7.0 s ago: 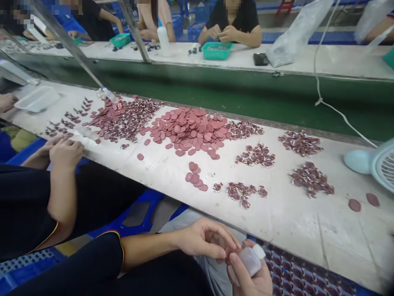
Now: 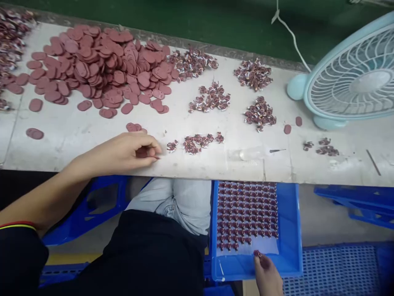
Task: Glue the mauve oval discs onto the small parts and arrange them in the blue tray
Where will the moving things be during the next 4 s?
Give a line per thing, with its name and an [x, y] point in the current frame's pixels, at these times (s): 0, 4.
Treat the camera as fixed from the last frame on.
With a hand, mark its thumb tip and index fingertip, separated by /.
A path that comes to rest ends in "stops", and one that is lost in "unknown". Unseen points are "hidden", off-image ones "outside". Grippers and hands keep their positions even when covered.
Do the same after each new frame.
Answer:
left hand: [153, 159]/[157, 154] [168, 193]/[183, 183]
right hand: [255, 251]/[257, 255] [222, 153]/[228, 150]

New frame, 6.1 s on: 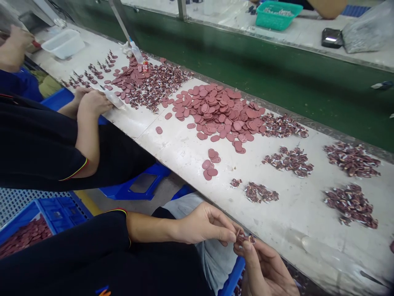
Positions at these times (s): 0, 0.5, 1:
mauve oval disc with small part: [242, 238] outside outside
left hand: [239, 244]/[238, 237] [214, 174]/[214, 172] [223, 176]/[228, 167]

